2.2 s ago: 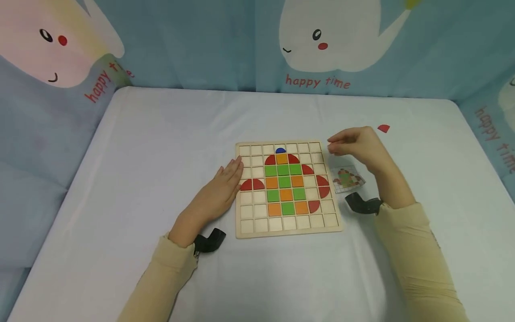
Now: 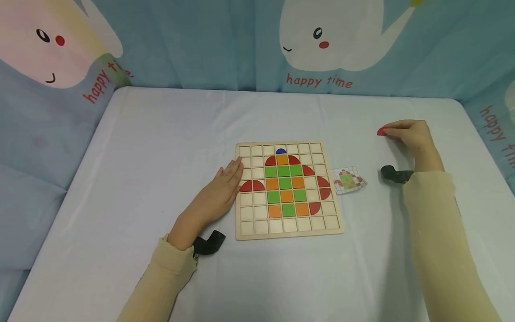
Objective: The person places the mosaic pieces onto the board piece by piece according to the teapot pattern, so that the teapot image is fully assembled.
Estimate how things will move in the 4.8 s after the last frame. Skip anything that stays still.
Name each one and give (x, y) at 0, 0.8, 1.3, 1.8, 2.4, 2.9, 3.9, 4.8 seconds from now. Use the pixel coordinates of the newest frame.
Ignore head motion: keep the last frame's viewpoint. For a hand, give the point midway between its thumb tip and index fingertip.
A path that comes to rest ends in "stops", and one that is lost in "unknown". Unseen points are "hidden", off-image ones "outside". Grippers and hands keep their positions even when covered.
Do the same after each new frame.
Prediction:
red quarter-circle mosaic piece: (383, 131) (380, 135) (379, 135) (378, 135) (379, 133) (369, 130) (321, 152) (272, 186)

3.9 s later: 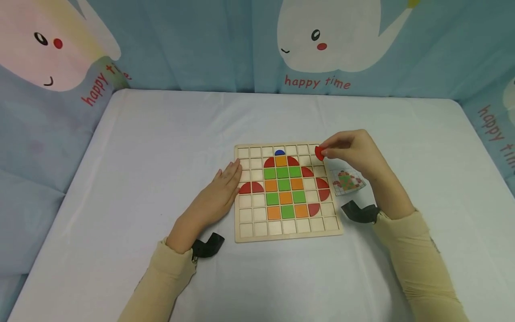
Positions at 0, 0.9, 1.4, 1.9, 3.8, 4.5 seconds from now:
red quarter-circle mosaic piece: (319, 153) (270, 187) (258, 200) stops
right hand: (318, 150) (267, 186) (255, 199) (253, 200) (250, 207) (251, 204)

